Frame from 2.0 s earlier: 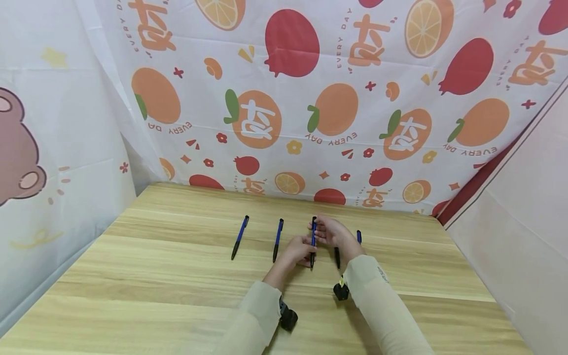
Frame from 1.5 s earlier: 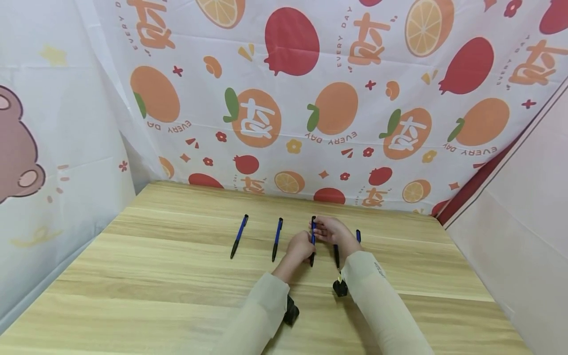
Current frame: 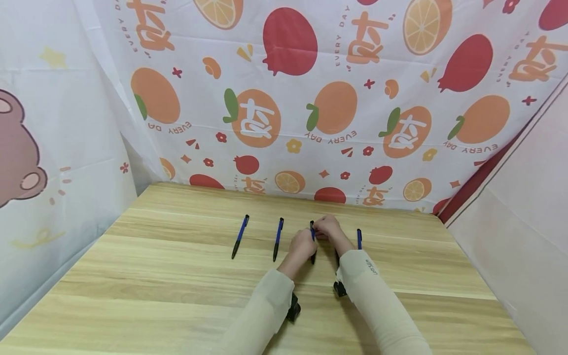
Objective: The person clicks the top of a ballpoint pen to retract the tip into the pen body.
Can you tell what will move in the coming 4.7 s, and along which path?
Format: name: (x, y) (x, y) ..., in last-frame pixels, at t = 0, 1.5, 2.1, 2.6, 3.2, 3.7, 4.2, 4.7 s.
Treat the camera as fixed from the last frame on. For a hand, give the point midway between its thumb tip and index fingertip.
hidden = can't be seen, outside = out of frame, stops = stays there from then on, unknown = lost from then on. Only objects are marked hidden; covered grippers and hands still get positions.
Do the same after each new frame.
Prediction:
blue and black ballpoint pen: (337, 253) (337, 253) (341, 230) (346, 237) (345, 240) (356, 246) (342, 234) (338, 231)
left hand: (297, 246) (322, 242) (323, 244) (323, 246) (326, 247) stops
right hand: (299, 229) (328, 231) (326, 231) (326, 228) (326, 225) (329, 223) (327, 220) (325, 219)

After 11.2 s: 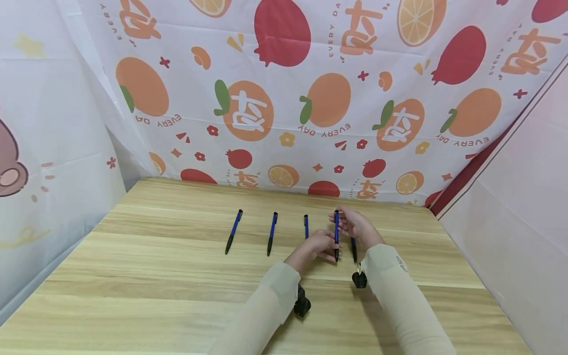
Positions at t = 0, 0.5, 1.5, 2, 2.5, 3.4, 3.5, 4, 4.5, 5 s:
left hand: (324, 245) (326, 244) (326, 246) (323, 246) (322, 244) (328, 238) (330, 237) (340, 242) (341, 245) (342, 239)
right hand: (319, 213) (320, 212) (321, 218) (320, 223) (320, 225) (334, 218) (337, 220) (340, 231) (339, 230) (337, 222)

